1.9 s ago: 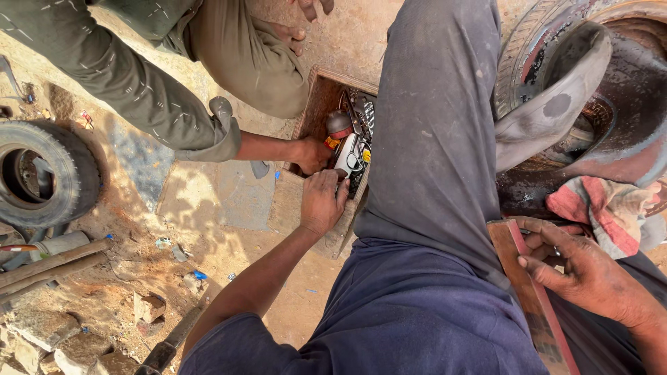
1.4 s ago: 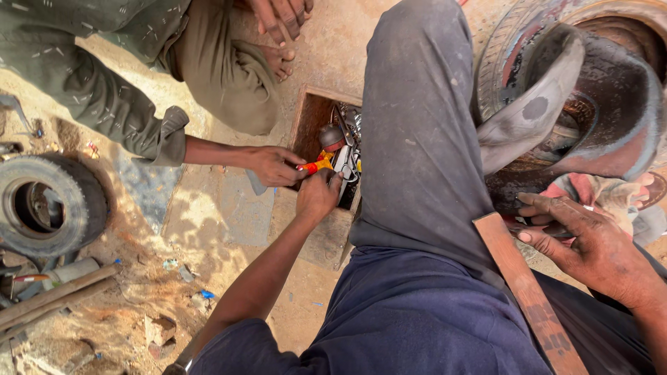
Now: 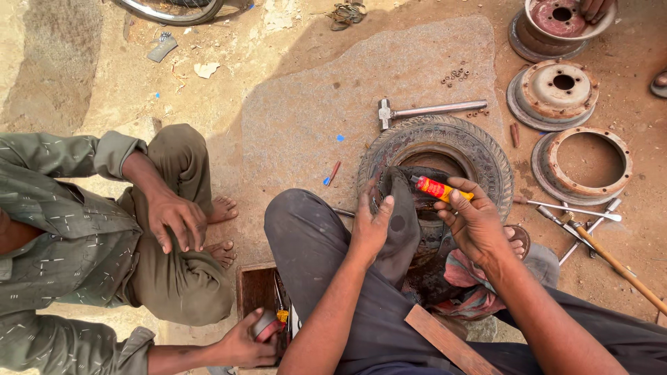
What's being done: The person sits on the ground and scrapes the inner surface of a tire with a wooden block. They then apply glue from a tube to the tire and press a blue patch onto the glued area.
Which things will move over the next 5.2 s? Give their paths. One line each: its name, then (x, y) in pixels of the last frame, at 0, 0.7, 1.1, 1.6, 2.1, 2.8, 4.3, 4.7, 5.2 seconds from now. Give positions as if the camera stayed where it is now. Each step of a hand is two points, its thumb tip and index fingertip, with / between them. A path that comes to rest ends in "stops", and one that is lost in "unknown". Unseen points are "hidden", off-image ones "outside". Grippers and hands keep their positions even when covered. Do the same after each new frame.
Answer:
red and yellow glue tube: (440, 191) (428, 209) (434, 204) (424, 213) (421, 212) (431, 204) (444, 199) (440, 220) (440, 222)
black rubber inner tube: (417, 208) (423, 208) (422, 204) (421, 200) (422, 198) stops
left hand: (390, 197)/(374, 179) (401, 201)/(394, 203) (386, 191)/(386, 195) (381, 187)/(388, 197) (384, 185)/(386, 206) (393, 194)/(397, 200) (404, 203)/(395, 197) (392, 199)/(390, 210) (392, 196)/(399, 211)
right hand: (455, 193)/(451, 184) (441, 208)/(435, 202) (445, 202)/(440, 195) (428, 213)/(431, 206) (420, 217)/(428, 205) (441, 199)/(439, 194) (460, 192)/(453, 188) (431, 221)/(424, 200) (422, 240)/(404, 212)

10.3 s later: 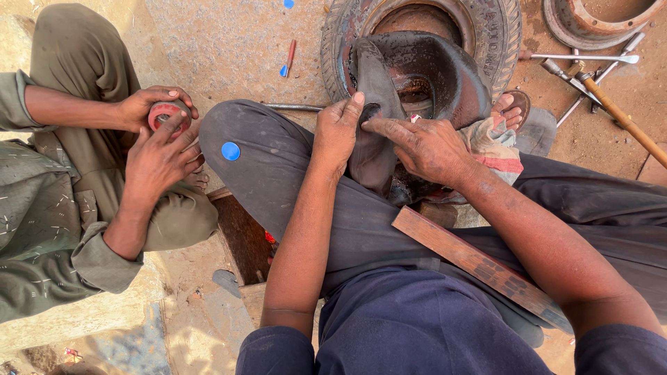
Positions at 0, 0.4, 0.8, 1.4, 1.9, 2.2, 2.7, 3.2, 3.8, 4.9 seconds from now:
red and yellow glue tube: (416, 120) (420, 121) (415, 130) (414, 132) (422, 131) (414, 139) (418, 136) (419, 135) (428, 152) hidden
round blue-backed patch: (230, 151) (230, 151) (230, 151) (230, 151) (230, 151) (230, 151) (230, 151) (230, 151) (230, 151) (214, 146)
left hand: (359, 94)/(370, 106) (360, 95)/(371, 108) (359, 94)/(370, 108) (357, 95)/(368, 110) (356, 96)/(366, 106) (355, 96)/(366, 110) (355, 95)/(366, 110) (354, 95)/(364, 112) (369, 123)/(345, 92) (227, 152)/(208, 139)
right hand: (398, 146)/(372, 121) (400, 143)/(373, 117) (401, 151)/(371, 122) (398, 151)/(369, 120) (403, 150)/(380, 112) (394, 158)/(373, 123) (395, 155)/(373, 120) (398, 153)/(376, 115) (414, 92)/(416, 65) (359, 124)/(352, 116)

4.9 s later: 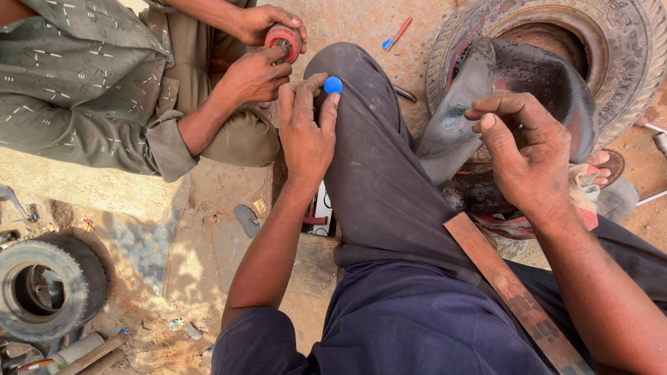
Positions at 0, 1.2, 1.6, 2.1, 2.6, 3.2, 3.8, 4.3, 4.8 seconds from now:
black rubber inner tube: (500, 104) (500, 104) (500, 104) (500, 104) (500, 104) (500, 104) (500, 104) (500, 104) (486, 110)
round blue-backed patch: (332, 85) (461, 140) (463, 142) (463, 151) (461, 150) (467, 142) (462, 138) (468, 140) (528, 93)
left hand: (335, 97)/(323, 78) (454, 135)/(448, 137) (458, 137)/(450, 139) (461, 145)/(452, 142) (459, 144)/(450, 142) (460, 142)/(458, 134) (455, 134)/(451, 131) (458, 133)/(452, 132) (448, 84)/(400, 65)
right hand: (484, 117)/(479, 107) (481, 143)/(467, 139) (481, 144)/(467, 141) (479, 152)/(467, 151) (477, 153)/(465, 153) (474, 145)/(473, 147) (478, 144)/(481, 140) (477, 151)/(478, 140) (536, 102)/(547, 105)

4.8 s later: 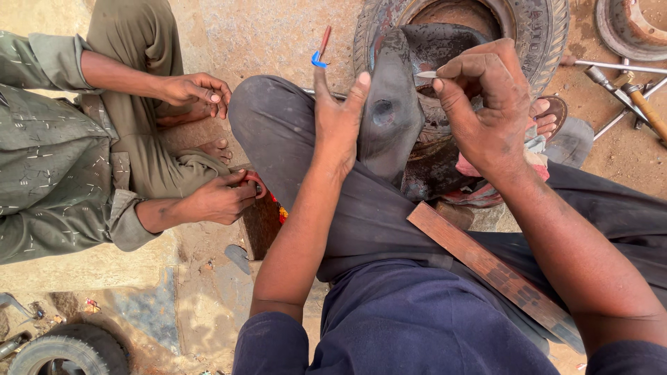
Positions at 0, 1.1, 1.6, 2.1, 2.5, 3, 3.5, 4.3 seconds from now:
black rubber inner tube: (417, 92) (457, 85) (459, 85) (461, 83) (462, 82) (464, 81) (460, 81) (456, 88)
round blue-backed patch: (426, 75) (421, 111) (422, 111) (424, 110) (425, 108) (426, 108) (421, 114) (410, 109)
left hand: (365, 81)/(320, 74) (403, 106)/(402, 100) (405, 107)/(406, 102) (409, 108)/(407, 103) (411, 107)/(413, 103) (411, 107)/(414, 103) (408, 106)/(409, 101) (418, 110)/(408, 104)
right hand: (437, 82)/(446, 82) (429, 110)/(430, 104) (429, 111)/(429, 105) (430, 109)/(439, 104) (422, 113)/(439, 104) (424, 107)/(443, 99) (432, 102)/(436, 106) (442, 98)/(449, 98)

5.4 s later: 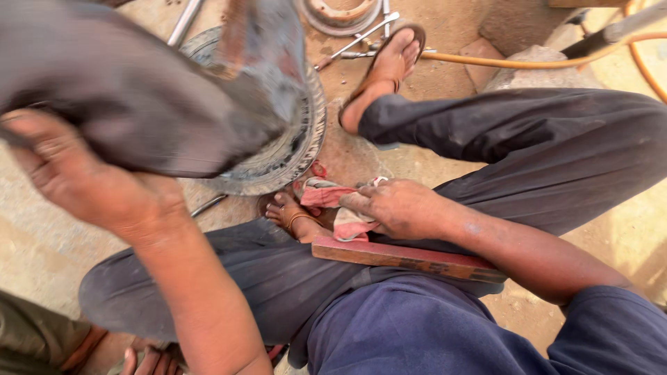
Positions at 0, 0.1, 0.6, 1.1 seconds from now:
black rubber inner tube: (167, 89) (170, 48) (196, 68) (189, 114)
red and white cloth rag: (339, 206) (348, 200) (288, 192) (297, 214)
left hand: (37, 124)/(29, 83) (36, 113)/(45, 69) (158, 129)/(175, 106) (225, 167)/(241, 158)
right hand: (368, 229)/(345, 200) (372, 225)/(353, 199) (299, 206)/(286, 174) (288, 190)/(286, 162)

